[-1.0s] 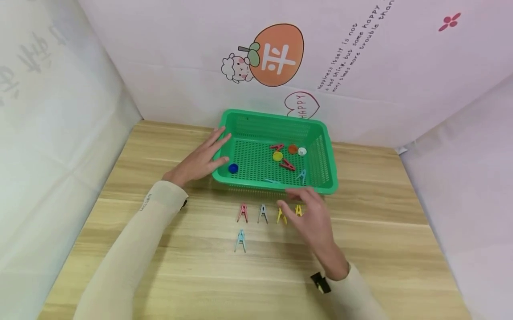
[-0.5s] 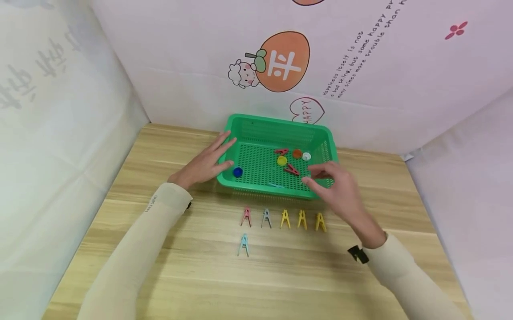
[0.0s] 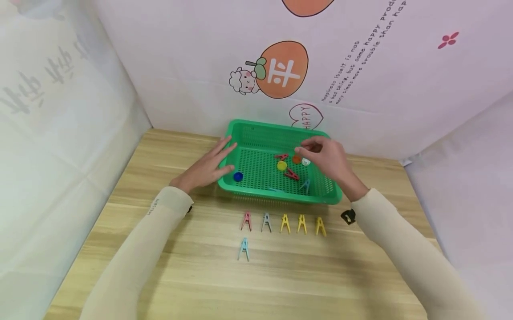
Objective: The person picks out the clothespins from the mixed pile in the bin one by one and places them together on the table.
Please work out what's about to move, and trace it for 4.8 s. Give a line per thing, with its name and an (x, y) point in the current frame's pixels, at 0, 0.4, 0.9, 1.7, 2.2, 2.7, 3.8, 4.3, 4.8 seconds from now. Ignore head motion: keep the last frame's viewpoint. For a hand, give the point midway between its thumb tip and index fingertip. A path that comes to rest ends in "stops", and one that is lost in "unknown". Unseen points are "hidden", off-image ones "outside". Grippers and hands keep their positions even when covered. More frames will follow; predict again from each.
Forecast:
red clothespin: (282, 157) (282, 157) (282, 157) (280, 160) (275, 157) (271, 155) (264, 143) (266, 140) (276, 159)
right hand: (304, 148) (297, 141) (299, 150) (289, 159) (279, 161) (273, 161) (270, 146) (272, 144) (281, 166)

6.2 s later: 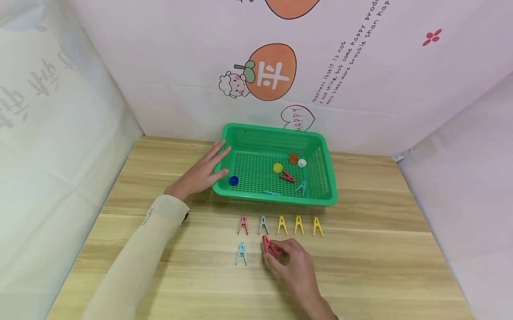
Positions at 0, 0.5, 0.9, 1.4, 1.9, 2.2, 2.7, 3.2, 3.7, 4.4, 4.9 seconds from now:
right hand: (273, 250) (269, 254) (267, 256) (266, 255) (272, 252) (287, 236) (313, 200) (314, 177) (302, 168) (291, 170) (294, 178)

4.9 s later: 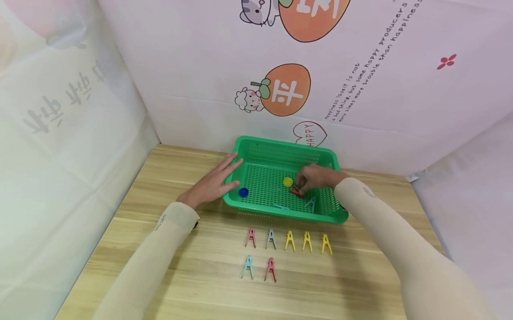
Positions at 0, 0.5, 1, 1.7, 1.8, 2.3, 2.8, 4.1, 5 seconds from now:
red clothespin: (297, 191) (295, 190) (295, 191) (292, 191) (292, 191) (292, 187) (297, 183) (316, 231) (301, 261)
right hand: (304, 191) (305, 193) (307, 193) (300, 197) (299, 197) (300, 192) (305, 187) (322, 237) (305, 269)

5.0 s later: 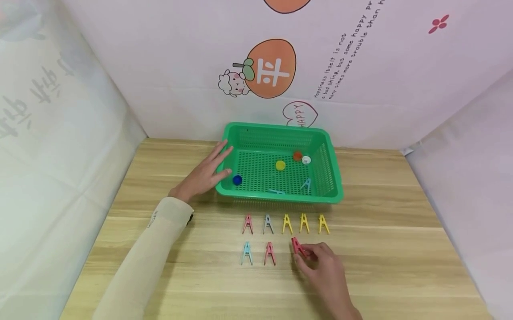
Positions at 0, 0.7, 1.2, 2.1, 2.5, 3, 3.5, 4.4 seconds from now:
red clothespin: (297, 246) (292, 252) (288, 252) stops
right hand: (302, 253) (295, 258) (291, 256) (297, 250) (324, 222) (325, 179) (318, 183) (314, 185)

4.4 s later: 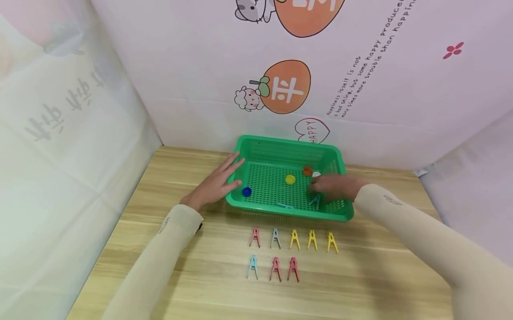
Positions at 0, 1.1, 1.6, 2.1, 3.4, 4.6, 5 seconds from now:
light blue clothespin: (316, 200) (299, 196) (297, 188) (306, 181) (328, 239) (319, 266) (316, 267)
right hand: (324, 200) (307, 200) (306, 190) (315, 185) (336, 248) (324, 277) (322, 278)

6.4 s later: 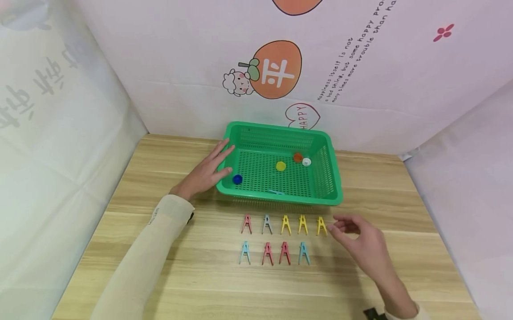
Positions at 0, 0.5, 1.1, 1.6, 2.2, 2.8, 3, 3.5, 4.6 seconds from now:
light blue clothespin: (276, 192) (276, 192) (276, 192) (272, 188) (268, 185) (268, 180) (270, 181) (267, 178) (265, 174)
right hand: (335, 222) (318, 186) (288, 189) (284, 193) (278, 187) (275, 180) (277, 182) (269, 179) (273, 178)

